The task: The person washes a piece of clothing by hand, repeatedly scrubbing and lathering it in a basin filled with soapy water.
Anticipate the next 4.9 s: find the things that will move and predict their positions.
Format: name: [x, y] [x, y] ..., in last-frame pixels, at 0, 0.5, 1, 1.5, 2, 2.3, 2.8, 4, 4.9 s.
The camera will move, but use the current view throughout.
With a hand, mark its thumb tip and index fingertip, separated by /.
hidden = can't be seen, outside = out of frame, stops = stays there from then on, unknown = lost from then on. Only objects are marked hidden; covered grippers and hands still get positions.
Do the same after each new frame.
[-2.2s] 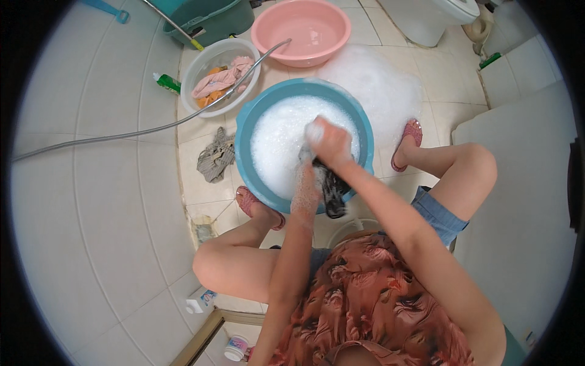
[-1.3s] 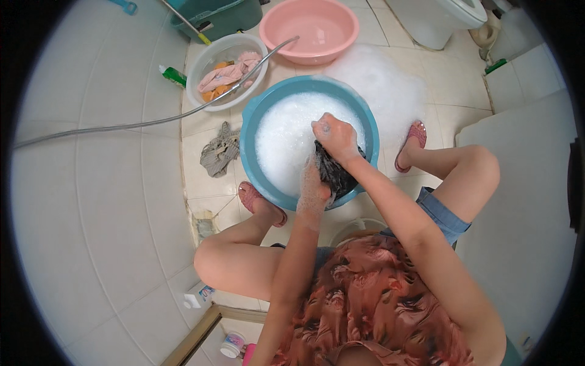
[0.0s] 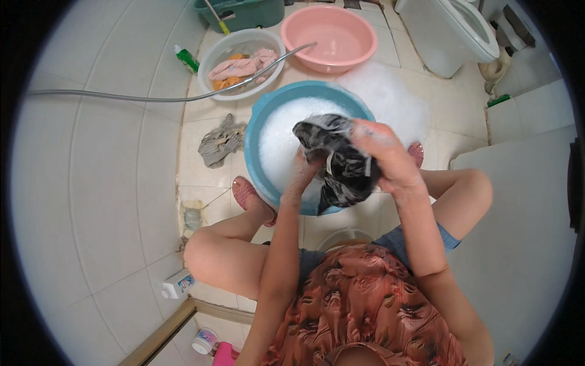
black garment: [338, 160] [319, 167] [326, 166] [332, 149] [313, 151] [315, 136] [329, 161] [330, 151] [330, 151]
left hand: [326, 155]/[314, 138] [286, 145]/[309, 139] [286, 155]/[299, 141] [324, 167]/[314, 155] [266, 139]/[270, 134] [292, 139]/[282, 138] [310, 146]/[297, 144] [315, 144]/[312, 141] [250, 105]/[242, 91]
right hand: [352, 131]/[337, 133] [307, 170]/[314, 167] [280, 171]/[293, 165] [333, 112]/[330, 114] [349, 154]/[341, 142] [339, 120]/[338, 107] [344, 147]/[345, 146] [296, 171]/[277, 157] [260, 104]/[250, 99]

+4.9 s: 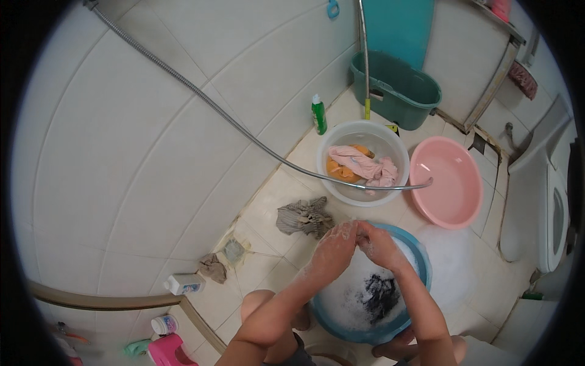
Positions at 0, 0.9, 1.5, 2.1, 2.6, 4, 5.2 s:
black garment: [380, 296] [380, 296] [380, 296] [380, 296] [364, 298] [370, 304] [364, 295]
left hand: [353, 241]/[355, 222] [98, 11]/[112, 5] [110, 33]/[130, 32] [368, 260]/[368, 256] [357, 287]/[363, 276] [371, 297]/[380, 289] [370, 271]/[379, 277]
right hand: [360, 238]/[355, 226] outside unknown

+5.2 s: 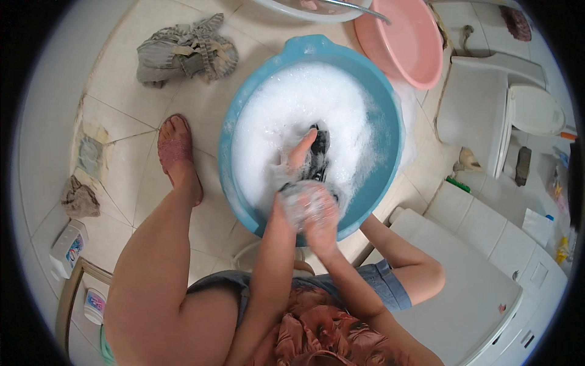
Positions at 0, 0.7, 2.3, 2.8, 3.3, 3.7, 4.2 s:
black garment: [314, 169] [321, 172] [345, 186] [339, 186] [343, 202] [351, 200] [374, 232]
left hand: [309, 127]/[321, 137] [293, 134]/[282, 138] [335, 204]/[332, 176] [320, 178]/[324, 168] [318, 180]/[331, 178] [349, 206]/[337, 162] [350, 215]/[360, 181]
right hand: [310, 193]/[309, 177] [335, 156]/[338, 147] [363, 196]/[359, 175] [324, 172]/[329, 175] [324, 207]/[328, 205] [368, 187]/[368, 167] [399, 239]/[410, 193]

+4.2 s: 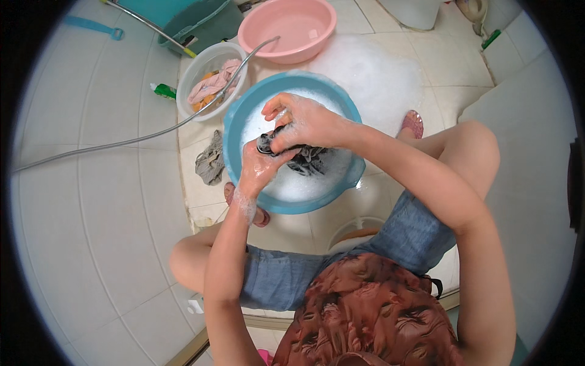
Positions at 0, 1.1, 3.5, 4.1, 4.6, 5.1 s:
black garment: [297, 154] [299, 146] [288, 155] [280, 161] [292, 153] [301, 151]
left hand: [296, 159]/[285, 137] [297, 135]/[303, 128] [291, 157]/[281, 147] [262, 142]/[282, 138] [272, 142]/[282, 136] [281, 130]/[289, 129]
right hand: [273, 144]/[270, 116] [288, 119]/[294, 119] [277, 147]/[278, 121] [272, 187]/[272, 177] [275, 161]/[279, 155] [290, 116]/[299, 116]

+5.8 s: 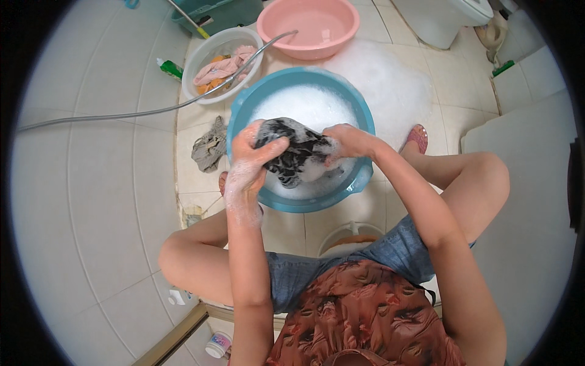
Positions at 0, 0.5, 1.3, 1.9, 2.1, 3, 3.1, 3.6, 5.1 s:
black garment: [294, 149] [293, 140] [304, 147] [322, 142] [307, 149] [302, 153] [312, 156] [318, 142] [289, 153]
left hand: [287, 143]/[283, 128] [272, 134]/[277, 131] [281, 136]/[303, 132] [315, 144]/[305, 127] [307, 139]/[303, 128] [294, 136]/[305, 129] [297, 132]/[307, 125] [301, 131]/[299, 124] [274, 129]/[284, 126]
right hand: [327, 162]/[319, 144] [291, 154]/[290, 137] [274, 146]/[286, 140] [306, 109]/[302, 112] [317, 150]/[306, 126] [290, 133]/[299, 136] [292, 131]/[301, 134] [321, 92]/[320, 108] [276, 163]/[285, 155]

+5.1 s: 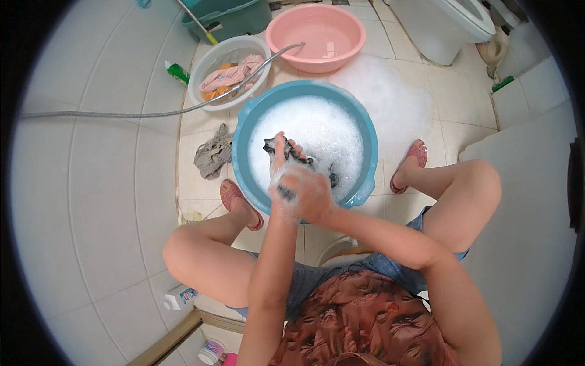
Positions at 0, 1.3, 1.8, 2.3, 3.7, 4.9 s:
black garment: [297, 163] [284, 158] [292, 167] [316, 167] [290, 155] [325, 156]
left hand: [284, 139]/[293, 137] [261, 137]/[259, 124] [275, 148]/[299, 148] [338, 165]/[330, 145] [275, 147]/[281, 138] [318, 154]/[309, 149]
right hand: [285, 172]/[294, 164] [321, 176]/[319, 159] [285, 201]/[275, 172] [316, 136]/[322, 132] [298, 170]/[300, 152] [317, 117]/[323, 122]

